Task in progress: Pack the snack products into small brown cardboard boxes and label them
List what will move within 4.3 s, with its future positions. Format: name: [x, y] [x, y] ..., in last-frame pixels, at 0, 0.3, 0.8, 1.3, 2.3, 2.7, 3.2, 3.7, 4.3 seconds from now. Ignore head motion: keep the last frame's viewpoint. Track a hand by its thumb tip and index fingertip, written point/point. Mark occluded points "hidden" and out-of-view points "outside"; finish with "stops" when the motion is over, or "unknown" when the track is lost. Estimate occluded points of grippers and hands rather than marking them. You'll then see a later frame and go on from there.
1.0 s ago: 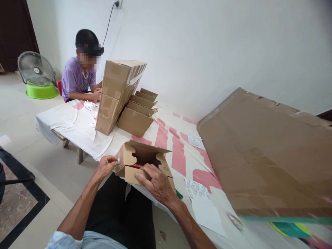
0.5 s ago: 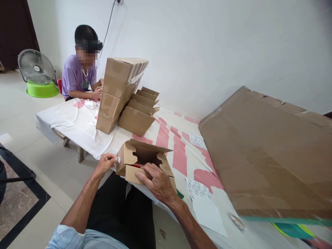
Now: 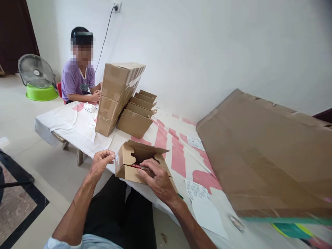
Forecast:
small brown cardboard box with open flaps: [140, 163] [142, 154] stops
small white label sticker: [116, 158] [136, 160] [149, 165] [150, 168] [147, 168] [154, 170] [177, 183] [252, 195] [216, 190]
scrap of clear tape: hidden hidden hidden hidden hidden hidden [155, 167] [195, 208] hidden
left hand: [116, 155]/[115, 158] [136, 158]/[133, 162] [148, 164]/[142, 162] [153, 172]/[147, 174] [146, 166]/[143, 173] [152, 165]/[147, 172] [161, 165]/[151, 171] [192, 205]/[189, 214] [165, 186]/[158, 186]
right hand: [138, 168]/[139, 169] [135, 165]/[134, 163] [153, 164]/[150, 169] [153, 168]/[150, 174] [157, 173]/[147, 174] [162, 179]/[153, 176] [184, 186]/[182, 189] [256, 200]/[252, 201] [218, 195]/[217, 197]

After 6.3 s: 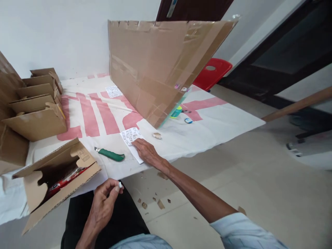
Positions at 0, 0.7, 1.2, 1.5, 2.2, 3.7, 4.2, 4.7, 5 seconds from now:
small brown cardboard box with open flaps: [60, 178] [60, 178] [60, 178] [60, 178] [60, 178] [60, 178] [69, 183] [70, 200] [70, 204]
scrap of clear tape: [120, 185] [124, 211] hidden hidden hidden hidden hidden hidden hidden
left hand: [120, 185]/[121, 192] [128, 218]/[132, 215] [138, 228]/[140, 211] [137, 231]/[145, 219] [106, 222]/[110, 211] [19, 213]/[18, 203] [57, 200]/[24, 172] [58, 204]/[11, 182] [32, 220]/[4, 193]
right hand: [136, 147]/[131, 148] [124, 209]/[124, 210] [136, 211]/[134, 209] [137, 208]/[133, 212] [163, 215]/[161, 212] [84, 163]/[84, 156] [86, 170]/[84, 161] [91, 169]/[82, 161] [98, 171]/[89, 164]

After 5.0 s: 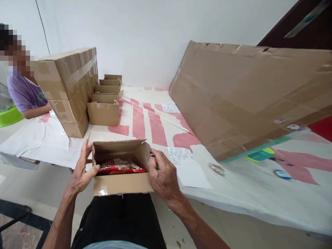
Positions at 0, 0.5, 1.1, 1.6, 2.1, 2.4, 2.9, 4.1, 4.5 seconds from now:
small brown cardboard box with open flaps: [122, 169] [120, 159] [119, 159] [123, 160] [124, 159] stops
red snack packet: [121, 167] [121, 167] [121, 167] [112, 160] [125, 136] [122, 139] [112, 115] [117, 87] [111, 119]
left hand: [98, 164]/[86, 139] [86, 157]/[86, 146] [99, 173]/[85, 146] [107, 173]/[101, 141] unknown
right hand: [153, 158]/[145, 149] [152, 153]/[147, 147] [133, 164]/[129, 158] [131, 159]/[130, 162] [141, 127]/[149, 135] [130, 120]/[141, 127] [127, 112]/[124, 114] unknown

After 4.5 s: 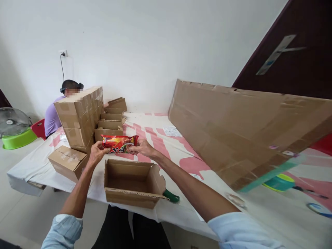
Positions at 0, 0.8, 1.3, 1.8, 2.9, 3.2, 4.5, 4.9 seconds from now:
small brown cardboard box with open flaps: [133, 183] [133, 183] [133, 183] [133, 183] [127, 162] hidden [114, 132] [114, 132]
red snack packet: [119, 144] [115, 145] [114, 142] [118, 135] [120, 131] hidden hidden hidden
green utility knife: [171, 196] [171, 196] [171, 196] [173, 191] [163, 185] stops
left hand: [112, 149]/[107, 146] [112, 157]/[111, 153] [115, 149]/[112, 147] [118, 141]/[117, 139] [114, 174]/[110, 156] unknown
right hand: [127, 149]/[128, 148] [119, 149]/[120, 151] [144, 159]/[143, 160] [171, 196]/[165, 190] [164, 190]/[164, 188] [165, 190]/[165, 187] [167, 189]/[166, 187] [166, 189]/[164, 186]

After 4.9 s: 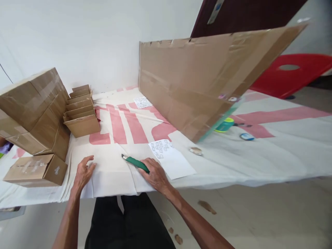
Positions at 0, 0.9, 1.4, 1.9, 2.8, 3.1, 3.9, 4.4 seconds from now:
small taped brown cardboard box: [36, 171] [36, 171] [36, 171] [36, 171] [40, 180] [45, 175] [89, 178] [94, 177]
green utility knife: [136, 163] [141, 165] [144, 166] [143, 167] [148, 171] [147, 170] [148, 170] [147, 180]
left hand: [94, 163]/[95, 157] [62, 194]/[62, 187] [62, 194]/[61, 187] [61, 197]/[61, 190] [51, 180]/[45, 173] [20, 176]/[11, 175] [67, 183]/[63, 174] [78, 195]/[73, 166]
right hand: [140, 167]/[139, 164] [145, 168]/[145, 166] [156, 173]/[157, 167] [149, 172]/[150, 169] [150, 175]/[154, 170] [151, 174]/[153, 169] [151, 175]/[153, 169] [126, 184]/[125, 171]

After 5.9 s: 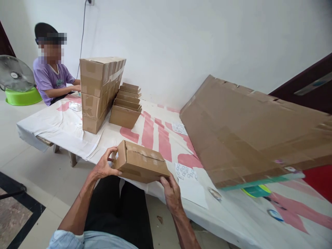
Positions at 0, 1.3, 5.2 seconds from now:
small taped brown cardboard box: [141, 163] [140, 162] [137, 152]
small white label sticker: hidden [132, 151] [185, 175]
left hand: [123, 175]/[120, 151] [132, 174]/[133, 145] [121, 158]/[119, 136]
right hand: [161, 176]/[161, 167] [135, 149]/[133, 152] [183, 179]/[178, 178]

